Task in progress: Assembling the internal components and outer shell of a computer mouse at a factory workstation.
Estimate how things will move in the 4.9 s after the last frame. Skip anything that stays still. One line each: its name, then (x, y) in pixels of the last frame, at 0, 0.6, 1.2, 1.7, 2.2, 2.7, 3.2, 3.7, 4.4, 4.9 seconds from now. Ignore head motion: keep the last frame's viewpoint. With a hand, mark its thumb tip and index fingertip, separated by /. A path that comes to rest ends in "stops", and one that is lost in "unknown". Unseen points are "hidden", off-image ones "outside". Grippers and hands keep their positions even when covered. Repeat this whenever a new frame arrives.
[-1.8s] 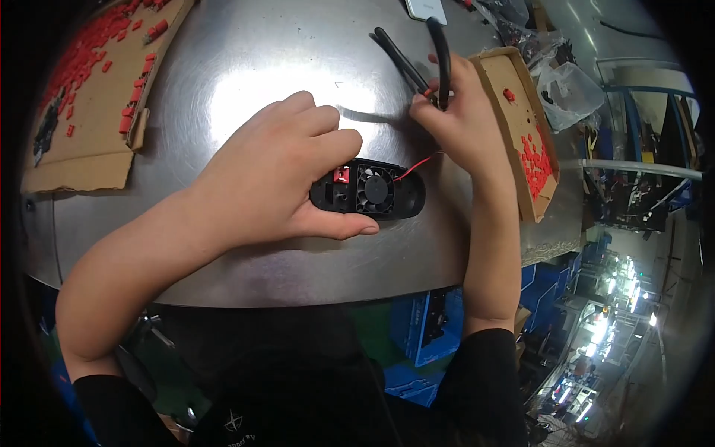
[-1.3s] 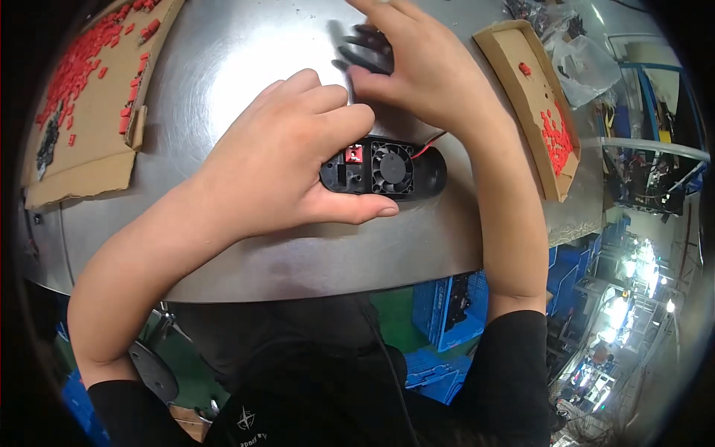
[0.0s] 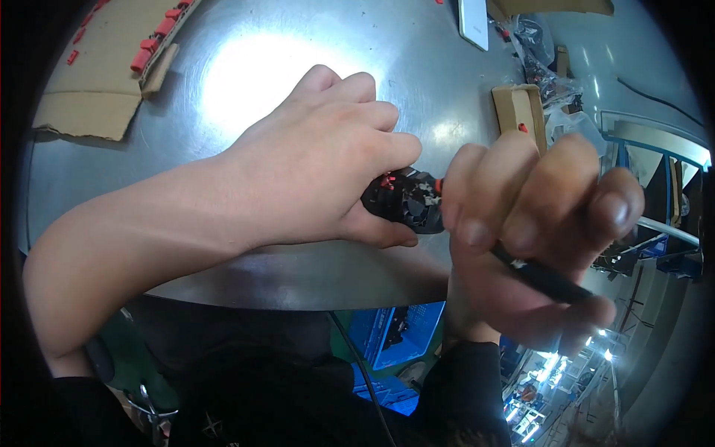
black oval housing with fan and red switch: (404, 200) (401, 202) (392, 196) (374, 176) (394, 178) (401, 179) (403, 178) (388, 176) (392, 180) (398, 181)
black-handled cutting pliers: (508, 248) (518, 223) (508, 198) (536, 189) (518, 197) (509, 156) (538, 168) (517, 193) (520, 168) (510, 177)
left hand: (377, 226)/(388, 161) (382, 225)/(379, 164) (384, 227)/(376, 159) (360, 209)/(395, 142) (385, 211)/(369, 141) (396, 213)/(372, 148) (386, 212)/(362, 144) (388, 210)/(368, 146) (394, 211)/(371, 151) (383, 207)/(365, 146)
right hand: (594, 342)/(585, 238) (635, 256)/(554, 206) (619, 211)/(543, 190) (644, 207)/(540, 126) (636, 224)/(562, 171) (643, 144)/(515, 110) (638, 198)/(598, 162) (643, 220)/(544, 167) (657, 163)/(535, 130) (624, 191)/(571, 143)

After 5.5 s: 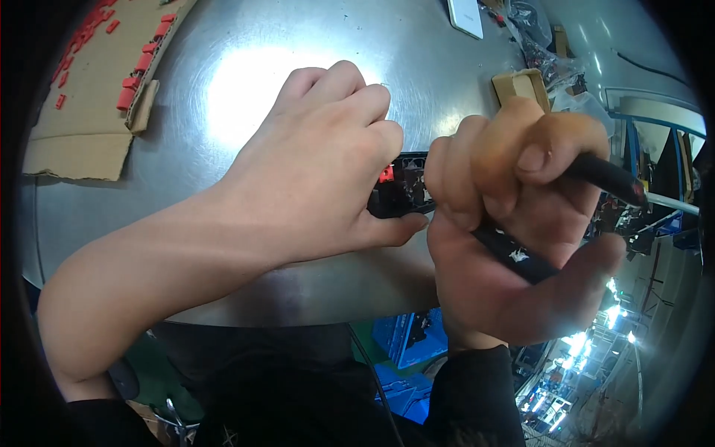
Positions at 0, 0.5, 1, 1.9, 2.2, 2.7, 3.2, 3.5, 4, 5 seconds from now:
black oval housing with fan and red switch: (402, 190) (404, 189) (411, 180) (365, 189) (401, 181) (385, 116) (362, 109) (452, 98) (503, 192) (454, 148)
black-handled cutting pliers: (514, 218) (513, 210) (538, 126) (410, 140) (444, 88) (482, 102) stops
left hand: (391, 214)/(371, 161) (390, 211)/(369, 155) (389, 216)/(360, 146) (367, 217)/(368, 154) (373, 219)/(360, 142) (383, 164)/(342, 106) (412, 169)/(371, 122) (430, 147)/(392, 52) (402, 189)/(406, 73) (392, 152)/(378, 77)
right hand: (650, 252)/(538, 149) (627, 187)/(561, 157) (600, 109)/(571, 69) (391, 187)/(395, 104) (408, 85)/(467, 34) (426, 174)/(413, 75) (386, 153)/(392, 113) (424, 130)/(478, 84) (464, 328)/(574, 183) (469, 246)/(464, 48)

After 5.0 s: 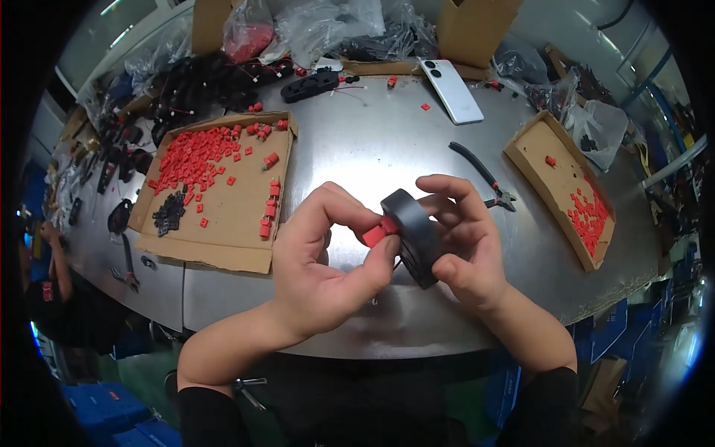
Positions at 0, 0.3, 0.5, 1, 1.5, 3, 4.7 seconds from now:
black oval housing with fan and red switch: (413, 237) (415, 238) (405, 251) (398, 252) (402, 239) stops
black-handled cutting pliers: (485, 182) (485, 182) (485, 182) (485, 182) (485, 182) (485, 182) (523, 145)
left hand: (389, 247)/(370, 224) (387, 250)/(372, 228) (381, 254)/(374, 222) (380, 251)/(374, 215) (380, 241)/(373, 202) (372, 224)/(380, 233) (382, 268)/(383, 227)
right hand: (426, 276)/(419, 180) (424, 285)/(420, 189) (413, 300)/(431, 218) (401, 287)/(410, 233) (404, 276)/(411, 220) (400, 266)/(391, 224) (515, 151)/(519, 117)

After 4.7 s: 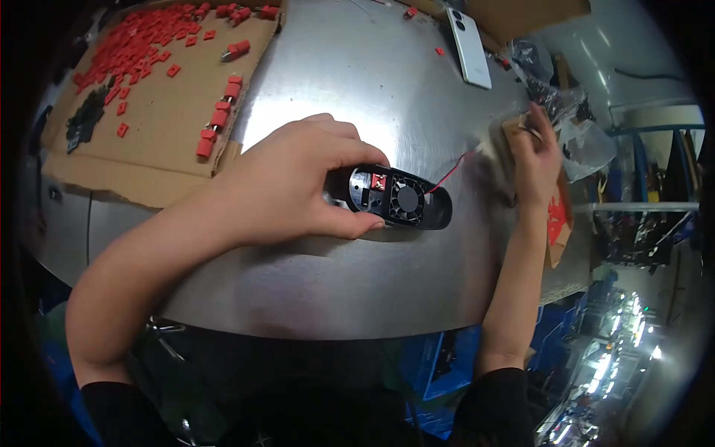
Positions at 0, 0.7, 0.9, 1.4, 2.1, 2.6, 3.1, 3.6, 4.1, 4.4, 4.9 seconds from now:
black oval housing with fan and red switch: (400, 197) (404, 196) (398, 195) (394, 192) (386, 191) (397, 198) (407, 215) (404, 219) (409, 204) (403, 208) (400, 208)
black-handled cutting pliers: (527, 132) (490, 166) (481, 170) (475, 153) (459, 168) (486, 166) (491, 147) (552, 162) (500, 163) (503, 167) (477, 167)
left hand: (368, 224)/(377, 169) (378, 219)/(379, 176) (378, 218)/(376, 179) (381, 212)/(375, 175) (378, 213)/(370, 178) (381, 217)/(370, 182) (377, 242)/(384, 192) (377, 245)/(386, 193) (410, 234)/(405, 161) (404, 232)/(402, 166) (388, 235)/(399, 191)
right hand: (521, 135)/(534, 106) (636, 182)/(516, 103) (627, 173)/(507, 100) (547, 114)/(471, 69) (528, 122)/(454, 89) (540, 117)/(483, 131) (526, 138)/(500, 143) (548, 200)/(491, 190) (513, 198)/(461, 174) (506, 197)/(461, 159) (612, 248)/(471, 44)

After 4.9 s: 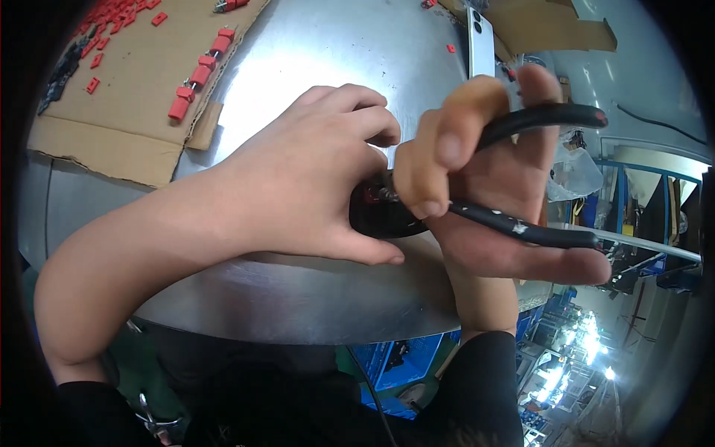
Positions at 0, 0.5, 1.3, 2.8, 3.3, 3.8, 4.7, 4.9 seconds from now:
black oval housing with fan and red switch: (385, 212) (390, 214) (398, 208) (381, 212) (364, 151) (452, 107) (388, 91) (377, 102)
black-handled cutting pliers: (486, 190) (489, 201) (506, 228) (506, 227) (450, 183) (502, 149) (429, 161) (416, 167)
left hand: (368, 239)/(387, 193) (373, 240)/(391, 194) (370, 231)/(394, 178) (372, 232)/(372, 172) (358, 186)/(312, 115) (404, 115)/(406, 43) (349, 53)/(346, 22) (321, 7)/(329, 0)
right hand: (607, 306)/(533, 61) (606, 332)/(555, 102) (600, 362)/(589, 153) (623, 318)/(556, 164) (374, 237)/(410, 115) (463, 177)/(457, 90) (362, 149)/(409, 87) (361, 155)/(395, 96)

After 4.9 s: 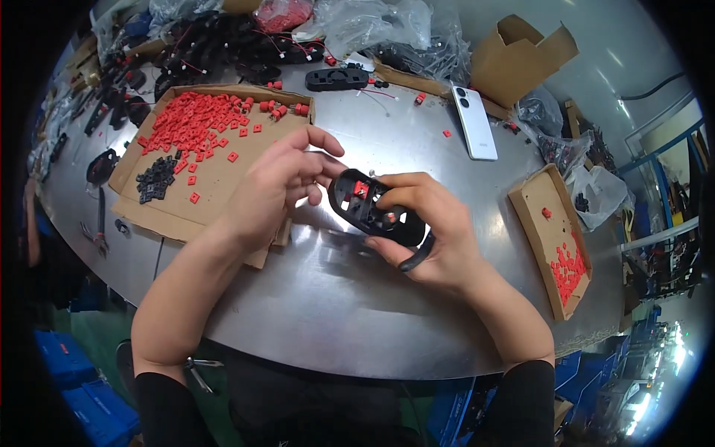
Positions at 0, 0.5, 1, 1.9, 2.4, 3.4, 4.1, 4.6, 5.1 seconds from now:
black oval housing with fan and red switch: (377, 208) (356, 236) (375, 255) (394, 282) (401, 286) (402, 293) (401, 294) (402, 275) (404, 274)
black-handled cutting pliers: (410, 242) (390, 263) (403, 279) (405, 261) (455, 244) (468, 268) (459, 247) (431, 295) (421, 309)
left hand: (327, 161)/(333, 149) (333, 223)/(346, 207) (366, 275)/(358, 240) (383, 300)/(385, 268) (380, 301)/(382, 266) (377, 303)/(384, 280) (375, 311)/(387, 283) (391, 298)/(390, 266) (395, 295)/(381, 268)
right hand: (376, 242)/(384, 202) (379, 265)/(372, 235) (399, 283)/(391, 250) (432, 259)/(412, 222) (462, 262)/(457, 251) (437, 285)/(447, 290) (495, 291)/(479, 241) (442, 345)/(457, 269) (405, 371)/(438, 309)

